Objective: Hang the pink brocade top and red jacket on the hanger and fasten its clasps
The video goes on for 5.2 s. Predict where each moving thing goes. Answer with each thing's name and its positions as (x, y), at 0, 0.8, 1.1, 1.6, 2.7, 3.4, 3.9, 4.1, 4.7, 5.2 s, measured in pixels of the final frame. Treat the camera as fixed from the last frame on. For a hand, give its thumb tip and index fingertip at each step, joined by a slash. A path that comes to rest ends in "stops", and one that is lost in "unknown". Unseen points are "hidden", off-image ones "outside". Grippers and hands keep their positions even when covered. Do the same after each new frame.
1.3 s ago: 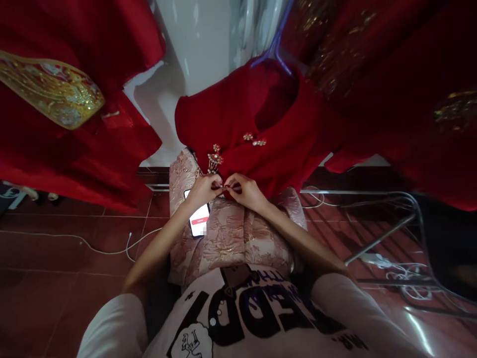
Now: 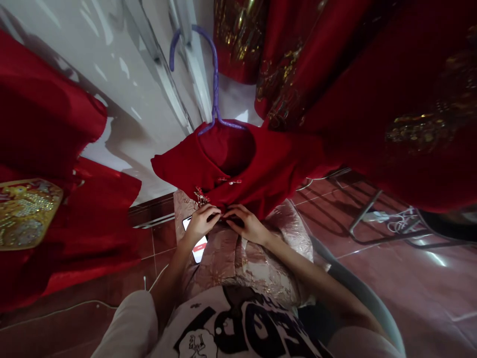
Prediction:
red jacket with clasps: (235, 177) (227, 176) (226, 178) (231, 176) (228, 176) (228, 179) (227, 176) (229, 175) (240, 176) (248, 182)
left hand: (219, 214)/(222, 215) (226, 215)/(226, 216) (220, 223)/(222, 218) (217, 217)/(220, 216) (226, 235)/(227, 232) (209, 210)/(206, 208) (221, 203)/(216, 203) (234, 199)/(231, 187) (237, 184)/(232, 184) (223, 193)/(214, 200)
right hand: (229, 223)/(224, 219) (229, 218)/(229, 214) (225, 218)/(223, 214) (223, 217)/(221, 212) (227, 236)/(227, 222) (239, 233)/(240, 225) (239, 233)/(243, 228) (240, 232)/(247, 231) (237, 234)/(245, 234) (222, 204)/(219, 172)

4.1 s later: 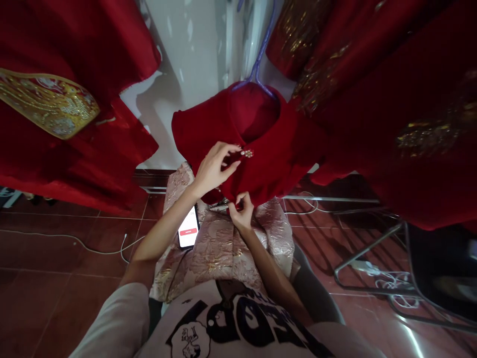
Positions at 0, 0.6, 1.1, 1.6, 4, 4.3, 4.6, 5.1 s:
red jacket with clasps: (242, 144) (252, 147) (258, 150) (245, 121) (242, 166) stops
pink brocade top: (224, 249) (224, 249) (224, 249) (230, 228) stops
left hand: (238, 164)/(240, 153) (247, 149)/(242, 148) (231, 157)/(221, 159) (198, 116)/(190, 125) (185, 148)/(180, 151) (210, 153)/(210, 152) (221, 164)/(224, 166) (217, 168)/(221, 170)
right hand: (231, 203)/(238, 204) (228, 203)/(235, 206) (229, 150)/(237, 126) (267, 139)/(295, 125) (292, 202)/(295, 189) unknown

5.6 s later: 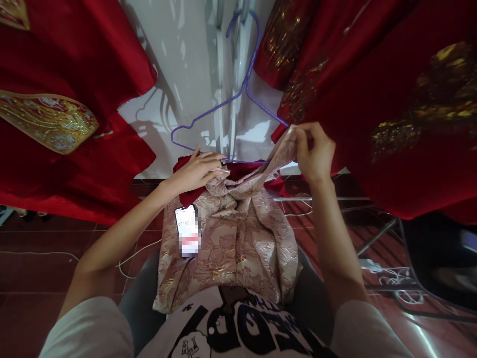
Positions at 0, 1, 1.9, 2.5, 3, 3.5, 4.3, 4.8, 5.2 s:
red jacket with clasps: (238, 172) (238, 172) (238, 172) (238, 172) (210, 179) (188, 185) (196, 154) (194, 152) (198, 153)
left hand: (220, 172)/(221, 175) (161, 143)/(165, 144) (162, 141)/(164, 143) (181, 130)/(182, 139) unknown
right hand: (301, 131)/(294, 131) (292, 128)/(288, 131) (294, 126)/(291, 132) (296, 126)/(292, 133) (296, 126)/(290, 132) (296, 127)/(289, 131) (291, 139)/(293, 146) (249, 151)/(253, 157) (228, 156)/(212, 138)

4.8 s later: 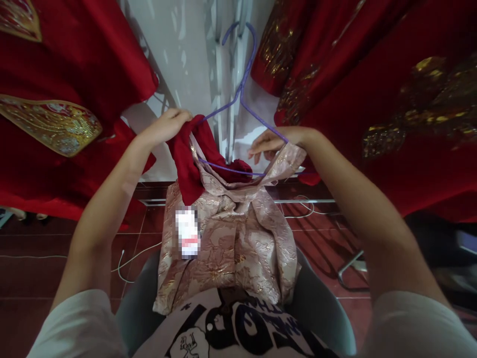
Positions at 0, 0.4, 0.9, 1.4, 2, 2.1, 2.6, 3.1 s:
red jacket with clasps: (195, 154) (199, 155) (203, 156) (209, 157) (206, 161) (204, 162) (211, 156) (212, 158)
right hand: (247, 153)/(252, 159) (227, 158)/(212, 142) (232, 166)/(225, 158) (252, 165)/(249, 158) (225, 164)/(230, 169) (220, 153)/(224, 162) (238, 145)/(245, 137) (235, 154)/(249, 148)

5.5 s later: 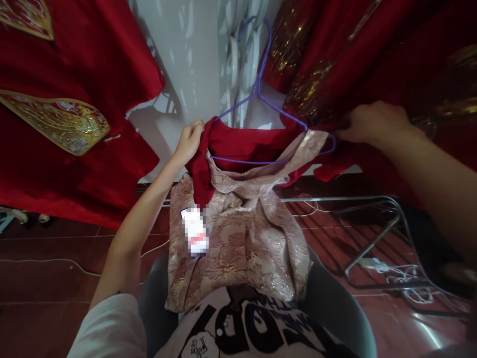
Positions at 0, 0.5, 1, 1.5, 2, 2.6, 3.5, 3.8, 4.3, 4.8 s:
left hand: (208, 118)/(198, 136) (214, 144)/(205, 144) (217, 144)/(208, 144) (213, 135)/(207, 138) (243, 157)/(238, 148) (238, 162)/(243, 158) (242, 165)/(243, 166) (245, 165)/(247, 166) (213, 174)/(217, 175) (216, 176)/(218, 170)
right hand: (329, 136)/(343, 126) (337, 137)/(332, 131) unknown

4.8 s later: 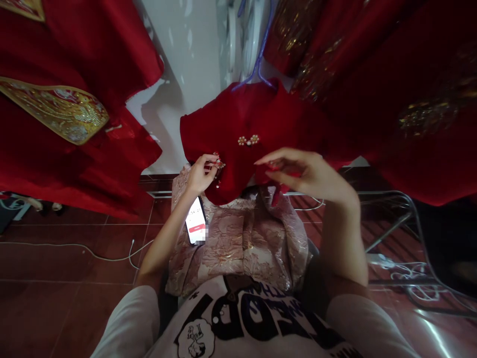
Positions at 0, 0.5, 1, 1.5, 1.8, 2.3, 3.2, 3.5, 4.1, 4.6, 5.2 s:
left hand: (215, 166)/(217, 160) (219, 168)/(220, 161) (218, 166)/(219, 159) (216, 167)/(215, 163) (219, 185)/(217, 184) (221, 193)/(219, 187) (220, 191)/(222, 187) (219, 192)/(223, 188) (219, 190)/(222, 185) (224, 190)/(224, 191) (228, 194)/(225, 188)
right hand: (267, 174)/(257, 164) (225, 164)/(222, 158) (224, 162)/(222, 158) (228, 166)/(229, 165) (240, 184)/(242, 184) (236, 189)/(238, 187) (232, 198)/(223, 197) (230, 200)/(221, 194) (231, 199)/(224, 192) (237, 195)/(229, 187) (233, 197)/(231, 199)

